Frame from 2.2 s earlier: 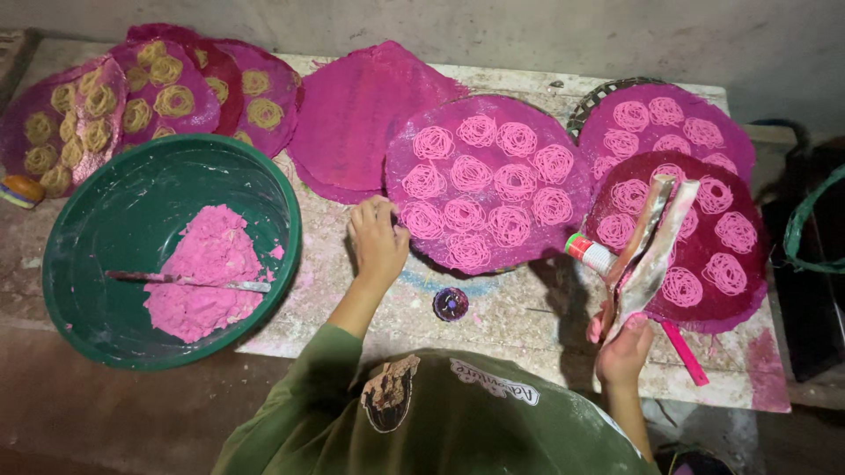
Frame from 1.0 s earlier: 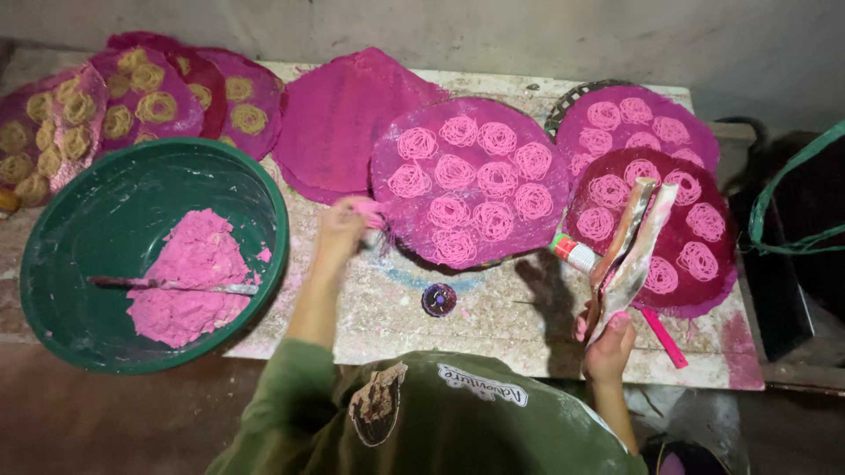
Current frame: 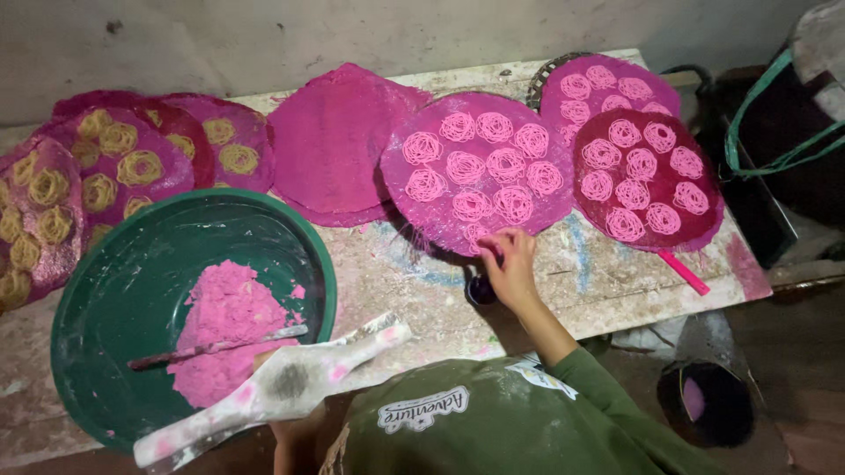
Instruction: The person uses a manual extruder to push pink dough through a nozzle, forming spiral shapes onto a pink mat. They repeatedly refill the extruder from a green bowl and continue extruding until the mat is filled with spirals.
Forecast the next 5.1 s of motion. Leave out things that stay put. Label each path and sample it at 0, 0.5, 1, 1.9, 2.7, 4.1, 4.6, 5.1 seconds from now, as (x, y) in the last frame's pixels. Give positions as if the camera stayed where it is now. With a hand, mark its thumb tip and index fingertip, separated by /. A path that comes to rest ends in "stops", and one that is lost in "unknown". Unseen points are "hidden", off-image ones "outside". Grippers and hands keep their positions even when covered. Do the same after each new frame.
manual dough extruder: (287, 383) (198, 419) (150, 435) (204, 399) (434, 147) (413, 171) (404, 171) (414, 256)
pink mat with pink spirals: (478, 172) (478, 172) (478, 172) (485, 178) (525, 210) (655, 261) (643, 248) (643, 248)
round woven bamboo tray: hidden hidden hidden (467, 182) (467, 182) (467, 182) (478, 159) (470, 176)
pink dough spiral: (479, 239) (419, 241) hidden hidden hidden hidden hidden hidden
left hand: (328, 361)/(275, 338) (214, 389)/(163, 379) (156, 392)/(106, 400) (186, 379)/(150, 389) (463, 151)/(460, 141) (439, 166)/(436, 164) (432, 162)/(419, 152) (439, 256)/(432, 236)
right hand: (483, 249)/(487, 236) (399, 257)/(400, 242) (446, 211)/(463, 190) (558, 190)/(559, 191) (623, 227)/(620, 214) (600, 213)/(591, 203) (566, 168)/(569, 156) (534, 175)/(531, 168)

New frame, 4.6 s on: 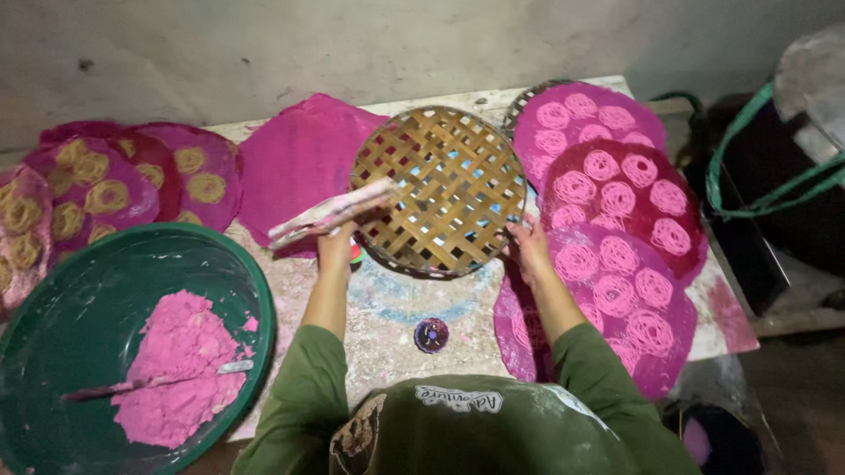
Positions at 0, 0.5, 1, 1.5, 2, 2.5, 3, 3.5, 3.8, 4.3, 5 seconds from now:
manual dough extruder: (330, 215) (330, 306) (225, 387) (141, 437) (190, 377) (212, 373) (254, 356) (228, 361) outside outside outside
round woven bamboo tray: (438, 193) (425, 212) (397, 221) (397, 221) (397, 221) (397, 221) (422, 221) (424, 210) stops
plain pink mat: (301, 165) (301, 165) (311, 167) (310, 168) (289, 20) (420, 211) (422, 205) (422, 194) stops
left hand: (359, 207)/(348, 196) (356, 306)/(351, 285) (258, 374)/(235, 358) (170, 417)/(144, 412) (224, 359)/(203, 350) (258, 363)/(239, 359) (287, 320)/(277, 311) (252, 349)/(255, 335) outside outside outside
right hand: (503, 214)/(511, 200) (472, 220)/(473, 211) (283, 254)/(266, 232) (164, 201)/(182, 193) (286, 91)/(261, 99) (415, 292)/(400, 261) (487, 229)/(493, 214) (316, 381)/(290, 317) (211, 450)/(187, 403) outside/(104, 435) (121, 419)/(107, 415)

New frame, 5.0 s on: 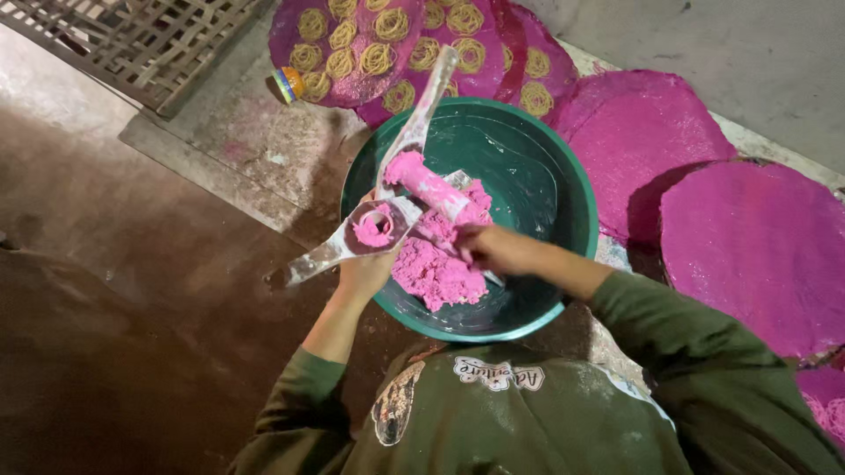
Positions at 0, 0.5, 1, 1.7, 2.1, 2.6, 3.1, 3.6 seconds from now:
dough-covered knife: (462, 255) (441, 246) (509, 193) (526, 181) (526, 181) (514, 195) (445, 244) (519, 290)
lump of pink dough: (441, 257) (436, 259) (443, 257) (440, 231) (440, 238) (443, 242) (442, 234) (454, 264)
left hand: (408, 226)/(391, 195) (402, 227)/(385, 200) (401, 229)/(388, 206) (396, 221)/(378, 197) (405, 218)/(384, 190) (407, 216)/(393, 192) (405, 216)/(383, 189) (416, 211)/(390, 177)
right hand: (465, 276)/(462, 266) (453, 258)/(462, 245) (528, 199)/(521, 195) (407, 256)/(388, 237) (407, 226)/(404, 209) (543, 204)/(538, 192) (463, 257)/(458, 249) (551, 291)/(526, 281)

